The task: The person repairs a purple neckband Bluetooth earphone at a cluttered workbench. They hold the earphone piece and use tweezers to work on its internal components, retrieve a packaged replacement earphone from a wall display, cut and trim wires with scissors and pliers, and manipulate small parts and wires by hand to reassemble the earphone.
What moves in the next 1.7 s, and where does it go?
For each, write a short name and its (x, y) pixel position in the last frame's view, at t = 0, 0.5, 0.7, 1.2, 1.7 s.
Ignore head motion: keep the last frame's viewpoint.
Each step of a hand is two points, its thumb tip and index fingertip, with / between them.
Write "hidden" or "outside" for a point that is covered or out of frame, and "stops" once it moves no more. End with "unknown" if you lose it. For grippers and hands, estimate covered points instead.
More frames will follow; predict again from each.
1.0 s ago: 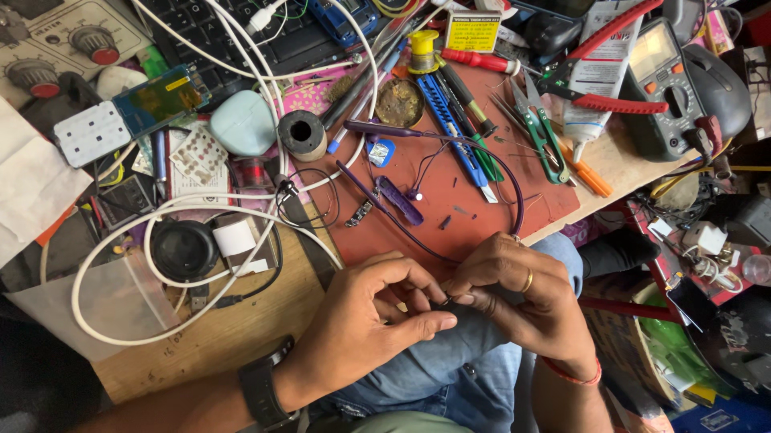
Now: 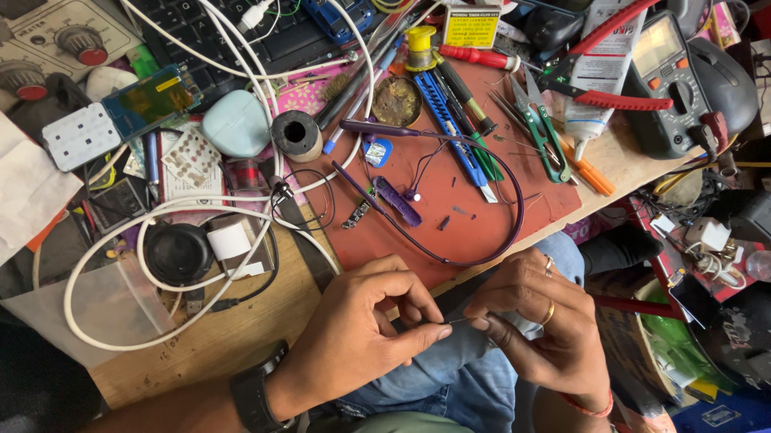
left hand: (443, 333)/(432, 325) (443, 333)/(425, 326) (445, 331)/(429, 322) (439, 315)/(443, 301) (445, 324)/(452, 310)
right hand: (472, 318)/(478, 308) (477, 318)/(485, 309) (483, 309)/(492, 295) (448, 323)/(460, 310) (476, 341)/(480, 335)

